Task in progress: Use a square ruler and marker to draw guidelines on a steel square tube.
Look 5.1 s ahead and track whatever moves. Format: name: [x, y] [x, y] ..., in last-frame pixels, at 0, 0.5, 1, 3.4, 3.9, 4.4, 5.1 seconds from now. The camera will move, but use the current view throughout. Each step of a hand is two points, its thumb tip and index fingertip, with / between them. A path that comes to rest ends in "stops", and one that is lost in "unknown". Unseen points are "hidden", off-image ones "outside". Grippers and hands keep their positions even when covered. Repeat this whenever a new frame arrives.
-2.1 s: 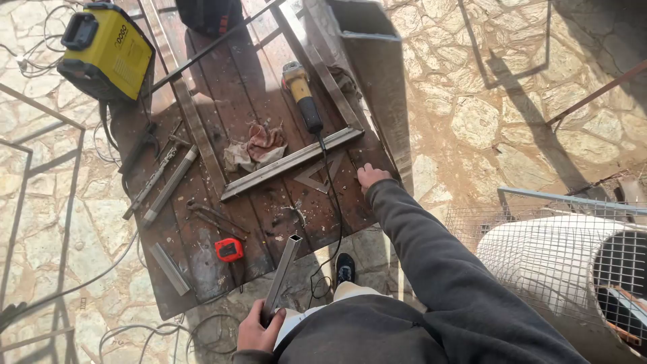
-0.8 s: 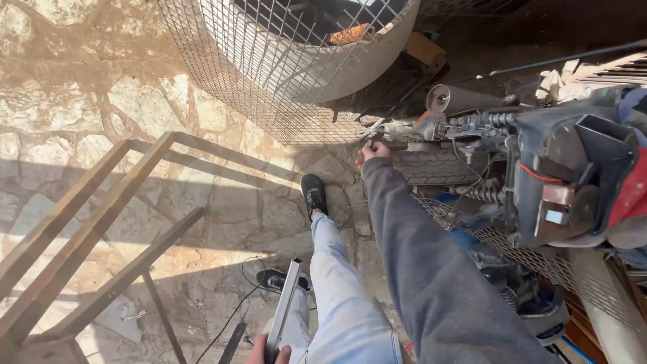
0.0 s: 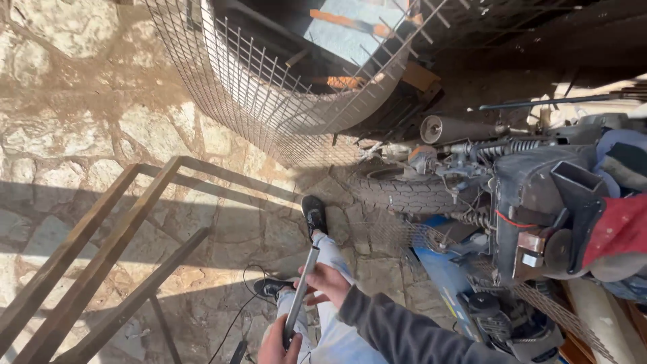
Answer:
medium-length steel square tube: [300, 295] [305, 217] [533, 132] hidden hidden hidden hidden
left hand: [298, 335]/[286, 314] [300, 278]/[291, 267] [295, 280]/[282, 257] outside outside outside outside
right hand: [311, 274]/[302, 269] [301, 249]/[301, 238] [528, 143]/[540, 134] unknown

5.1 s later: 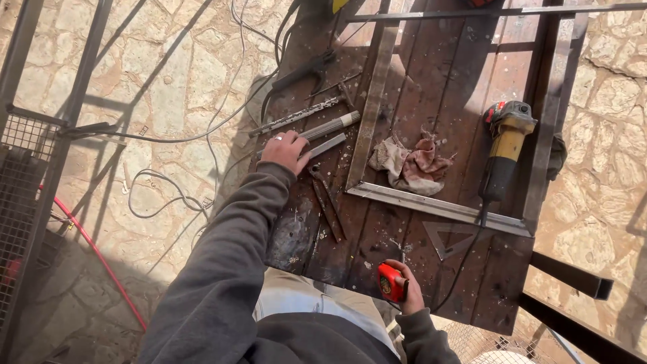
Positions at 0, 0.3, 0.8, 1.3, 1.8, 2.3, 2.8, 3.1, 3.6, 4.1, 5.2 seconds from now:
red tape measure: [391, 283] [379, 291] [345, 314] [320, 334] [311, 332] [311, 335] [311, 327] [311, 314] [309, 320] [310, 309] hidden
short steel tube offcut: [321, 149] [339, 159] stops
bundle of welding rods: [323, 129] [329, 142] [284, 59] [353, 37] [356, 37] [354, 37] [344, 34] [344, 34] [352, 21] [328, 28] [328, 28]
hammer with speckled handle: [300, 114] [300, 114] [300, 114] [300, 114] [300, 114] [300, 114] [300, 114] [300, 114] [300, 114] [336, 112] [325, 67]
black welding electrode holder: [303, 73] [303, 73] [303, 73] [334, 58] [352, 48] [336, 38] stops
single thin welding rod: [337, 84] [337, 84] [337, 84] [337, 84] [337, 84] [337, 84] [337, 84] [357, 84] hidden hidden hidden
left hand: [307, 156]/[300, 142] [305, 159]/[301, 142] [264, 77]/[260, 66] [325, 68]/[322, 53] [334, 64]/[329, 50] [339, 59]/[335, 45] [333, 85]/[331, 70] [339, 104]/[335, 94] [326, 43]/[326, 40] [335, 118]/[331, 109] [317, 172]/[317, 155]
right hand: [400, 280]/[390, 264] [388, 274]/[377, 267] [354, 294]/[351, 290] [331, 318]/[331, 315] [324, 313]/[324, 308] [325, 317]/[323, 313] [323, 311]/[323, 308] [323, 301]/[322, 297] [322, 305]/[322, 302] [321, 298]/[321, 295] [331, 222]/[348, 215]

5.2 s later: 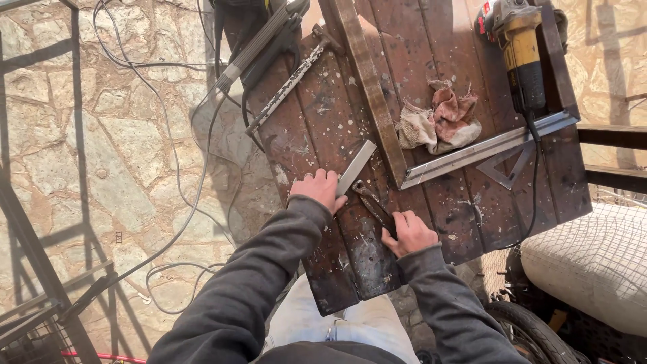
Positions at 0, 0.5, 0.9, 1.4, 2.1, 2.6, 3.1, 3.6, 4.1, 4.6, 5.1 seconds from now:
red tape measure: hidden hidden [279, 180] [272, 258] [314, 185] stops
short steel tube offcut: [352, 172] [294, 81] [286, 101] stops
rusty pincers: [376, 207] [361, 206] [341, 109] [311, 114] stops
yellow and black angle grinder: [521, 51] [521, 51] [521, 51] [521, 51] [521, 51] [521, 51] [490, 53] [465, 42] stops
left hand: [343, 196]/[329, 179] [286, 113]/[270, 102] [287, 148]/[279, 154] [284, 254]/[267, 242] [375, 200]/[366, 179] [433, 269]/[422, 269] [267, 240]/[256, 239] [255, 184]/[228, 180] [393, 195]/[365, 176] [382, 189]/[354, 167] [377, 166]/[351, 147]
right hand: [386, 228]/[396, 212] [364, 228]/[371, 224] [332, 129]/[348, 129] [379, 267]/[378, 251] [517, 236]/[524, 227] [455, 207]/[455, 213] [384, 191]/[376, 193] [502, 239]/[495, 234] [506, 142]/[572, 114] [496, 138]/[560, 110] [492, 118]/[556, 91]

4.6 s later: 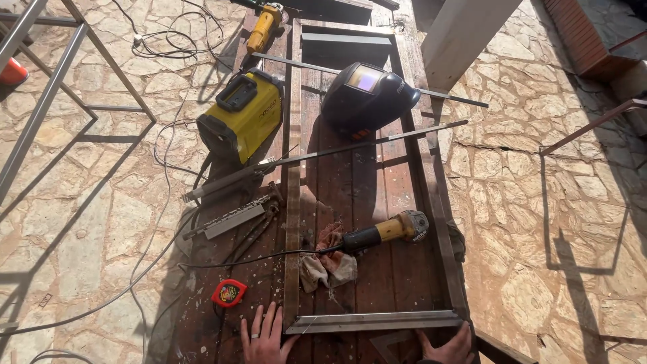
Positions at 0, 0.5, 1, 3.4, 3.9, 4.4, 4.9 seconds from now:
left hand: [297, 339]/[280, 307] [299, 314]/[282, 287] [297, 305]/[281, 285] unknown
right hand: [417, 331]/[469, 323] [416, 311]/[468, 304] [411, 302]/[461, 293] outside outside outside outside

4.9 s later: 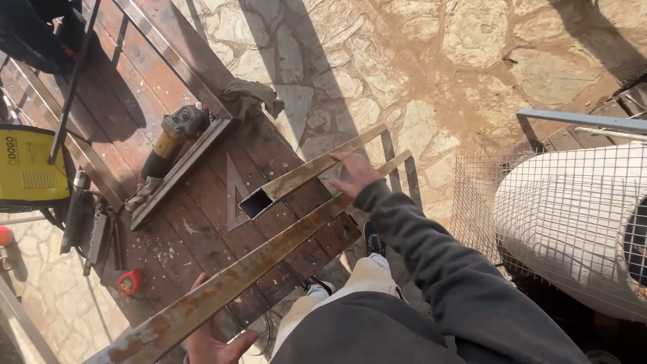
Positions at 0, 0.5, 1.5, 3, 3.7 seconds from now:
long rusty mitred steel tube: [318, 167] [381, 96] outside outside outside
left hand: [256, 333]/[207, 278] [267, 341]/[223, 308] outside/[306, 357] outside outside
right hand: [331, 182]/[333, 153] [368, 106]/[380, 83] outside [291, 301]/[293, 306] [262, 287]/[271, 287]

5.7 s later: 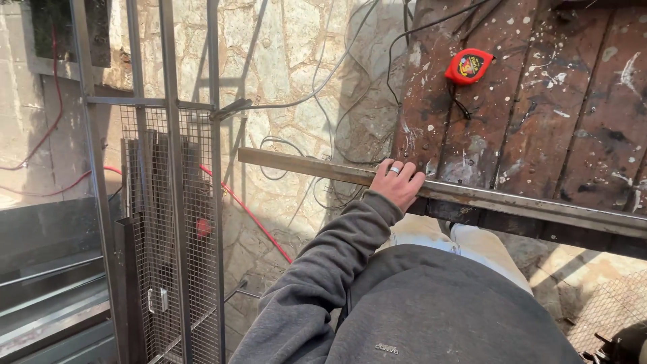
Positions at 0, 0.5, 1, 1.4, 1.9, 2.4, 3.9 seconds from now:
long rusty mitred steel tube: [455, 194] [428, 181] [478, 201] [479, 196] [511, 200] [528, 220] [528, 220]
left hand: [411, 193]/[417, 179] [324, 180]/[315, 153] [441, 214]/[449, 176] [483, 219]/[504, 182] [537, 212]/[552, 171] [542, 247]/[529, 211] outside

